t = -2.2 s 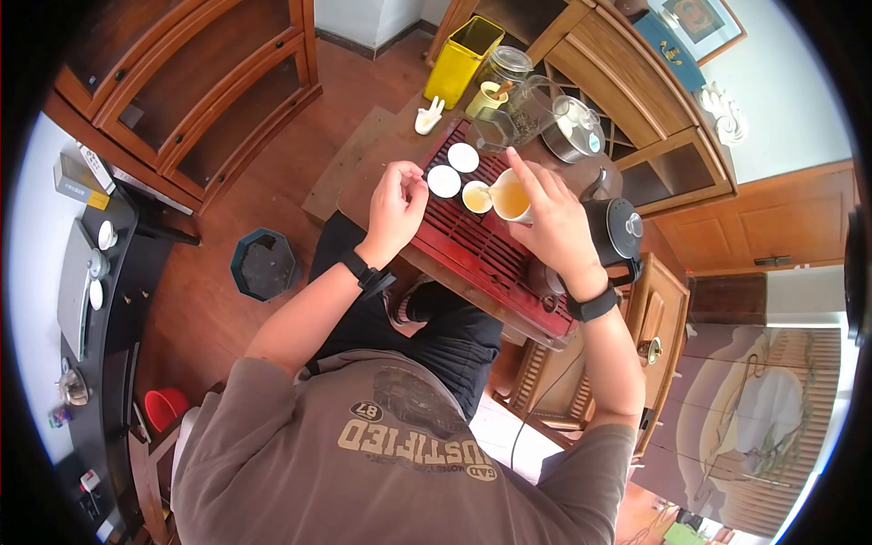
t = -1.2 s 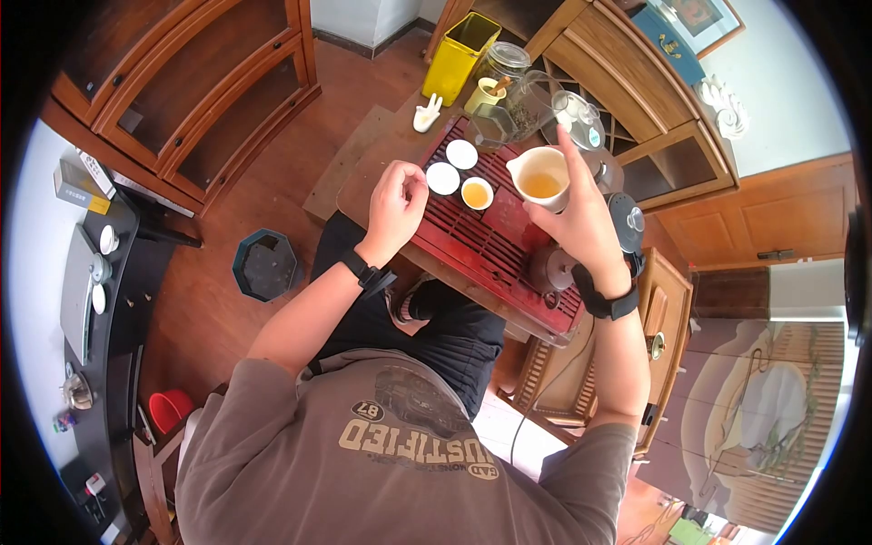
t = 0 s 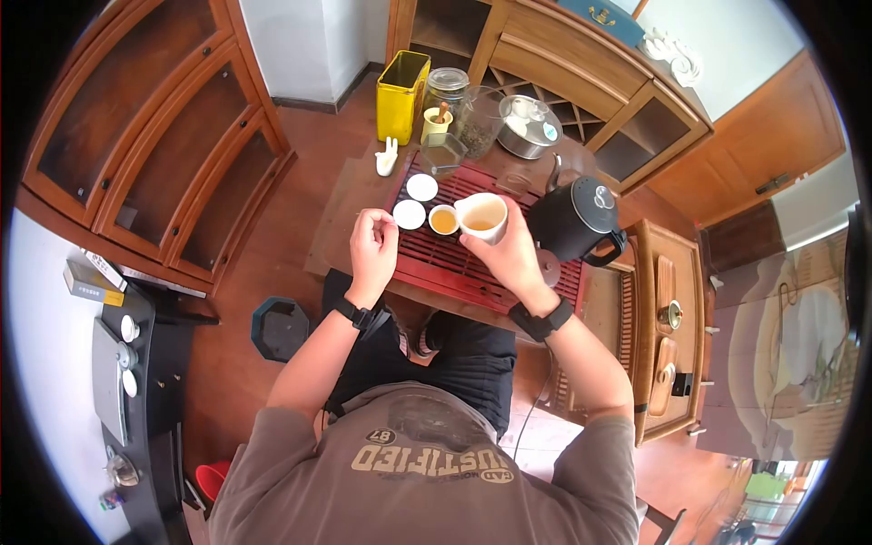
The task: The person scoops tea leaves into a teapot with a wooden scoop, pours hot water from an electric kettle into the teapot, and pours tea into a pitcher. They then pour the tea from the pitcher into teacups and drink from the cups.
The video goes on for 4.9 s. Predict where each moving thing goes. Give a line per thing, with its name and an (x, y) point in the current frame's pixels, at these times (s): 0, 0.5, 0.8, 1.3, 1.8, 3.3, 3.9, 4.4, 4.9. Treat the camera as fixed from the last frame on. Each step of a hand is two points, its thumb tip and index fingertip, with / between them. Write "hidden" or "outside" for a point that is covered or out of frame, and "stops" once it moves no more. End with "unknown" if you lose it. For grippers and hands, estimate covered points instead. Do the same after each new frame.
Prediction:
white ceramic pitcher: (482, 219) (466, 172) (455, 165) (444, 159) (443, 152) (434, 172) (432, 165) (431, 165) (477, 167)
right hand: (466, 237)/(492, 201) (461, 196)/(478, 145) (458, 190)/(462, 138) (456, 182)/(445, 131) (458, 173)/(444, 122) (452, 189)/(430, 143) (452, 178)/(427, 137) (450, 180)/(428, 136) (466, 194)/(490, 141)

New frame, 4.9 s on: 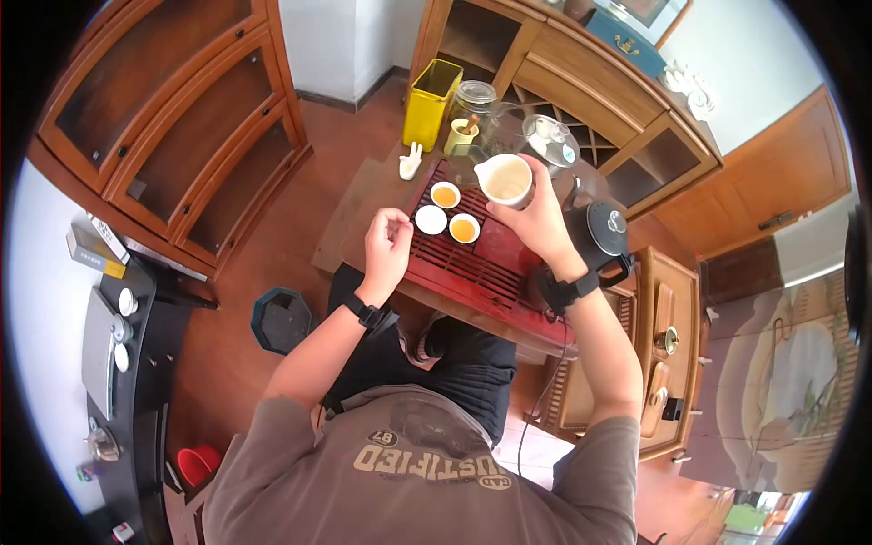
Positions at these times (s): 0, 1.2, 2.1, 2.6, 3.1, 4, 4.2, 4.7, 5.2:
white ceramic pitcher: (505, 181) (459, 202) (477, 198) (513, 239) (519, 245) stops
left hand: (408, 223)/(405, 222) (407, 222)/(401, 219) (407, 222)/(402, 220) (409, 223)/(405, 221) (409, 223)/(407, 220) (530, 323)/(537, 312) (554, 343)/(564, 323) (493, 274)/(497, 260) (440, 237)/(427, 206)
right hand: (492, 206)/(519, 158) (473, 221)/(444, 177) (478, 225)/(470, 168) (503, 253)/(534, 209) (525, 268)/(560, 230) (635, 254)/(616, 265) (634, 250)/(617, 269) (629, 274)/(620, 270) (590, 319)/(596, 315)

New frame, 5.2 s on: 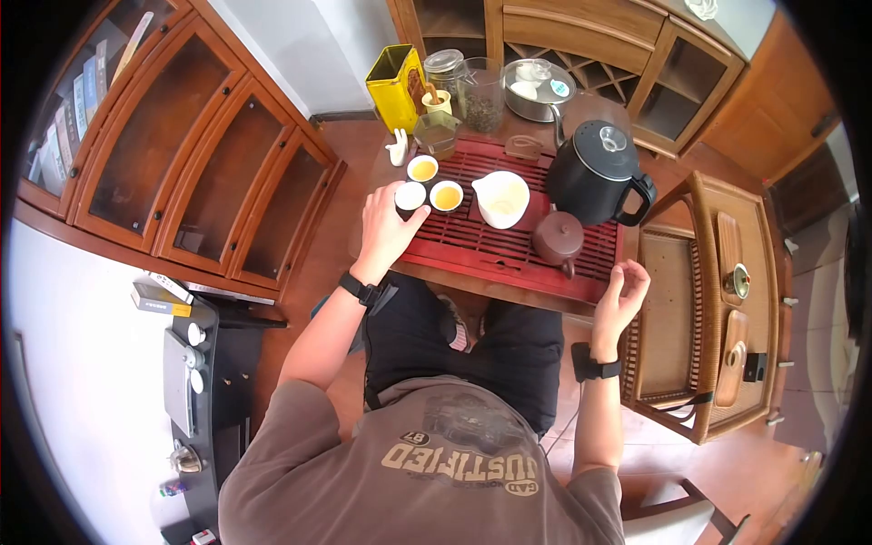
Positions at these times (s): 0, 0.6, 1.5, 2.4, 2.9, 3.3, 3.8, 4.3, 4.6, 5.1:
small white teacup: (422, 169) (422, 169) (422, 169) (423, 169) (410, 161) (404, 176) (385, 313) (373, 353) (375, 325) (367, 194)
left hand: (424, 211)/(403, 185) (421, 203)/(417, 166) (419, 226)/(404, 190) (424, 190)/(425, 161) (416, 180)/(414, 153) (397, 208)/(411, 161) (373, 359)/(432, 265) (360, 381)/(422, 324) (356, 371)/(420, 298) (363, 233)/(386, 174)
right hand: (619, 268)/(627, 261) (617, 267)/(626, 262) (600, 259)/(608, 252) stops

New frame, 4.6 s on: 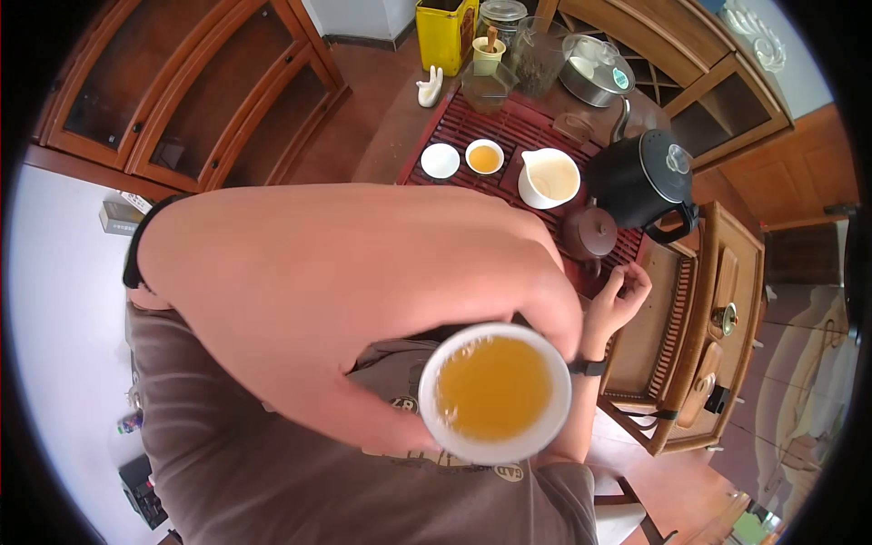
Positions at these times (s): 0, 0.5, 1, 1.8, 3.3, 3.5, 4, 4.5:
small white teacup: (495, 394) (456, 144) (432, 47) (485, 56) (544, 21) (530, 37) (473, 106) (468, 115)
left hand: (436, 432)/(555, 358) (417, 199)/(458, 126) (422, 76)/(431, 44) (472, 76)/(471, 53) (497, 41)/(536, 23) (496, 60)/(510, 24) (458, 126)/(454, 100) (454, 137)/(462, 103)

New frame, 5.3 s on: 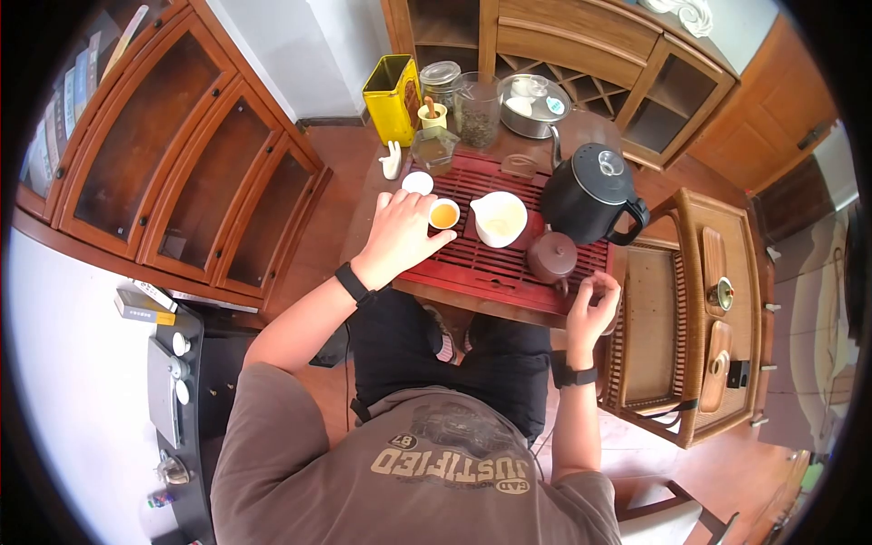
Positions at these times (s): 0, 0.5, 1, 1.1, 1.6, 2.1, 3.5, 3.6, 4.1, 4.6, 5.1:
small white teacup: (443, 214) (445, 214) (465, 291) (476, 337) (522, 441) (440, 212) (427, 122) (426, 121) (431, 109) (421, 145) (440, 226)
left hand: (448, 235)/(433, 200) (448, 233)/(440, 202) (431, 327)/(472, 260) (427, 355)/(482, 289) (419, 373)/(479, 299) (433, 255)/(453, 192) (428, 140)/(427, 113) (426, 138)/(428, 109) (416, 130)/(444, 107) (430, 166)/(418, 135) (444, 245)/(437, 210)

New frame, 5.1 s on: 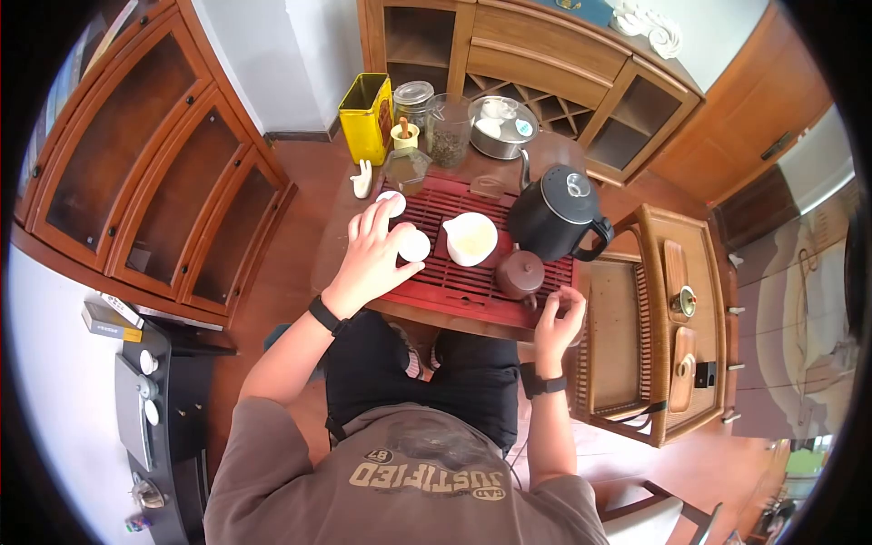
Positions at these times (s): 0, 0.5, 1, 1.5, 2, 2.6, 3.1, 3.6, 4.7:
brown clay teapot: (520, 275) (520, 275) (520, 275) (519, 274) (547, 283) (647, 205) (576, 176) (554, 176) hidden
left hand: (417, 265)/(411, 230) (411, 272)/(407, 233) (408, 268)/(403, 229) (410, 264)/(402, 234) (409, 267)/(404, 230) (395, 255)/(381, 223) (379, 247)/(361, 222) (371, 238)/(359, 217) (387, 240)/(368, 222)
right hand: (555, 295)/(561, 289) (554, 294)/(561, 289) (536, 295)/(543, 286) (528, 297)/(525, 312) (567, 310)/(562, 328) (664, 227)/(658, 244) (591, 186)/(589, 202) (567, 190)/(565, 199) (496, 301)/(519, 265)

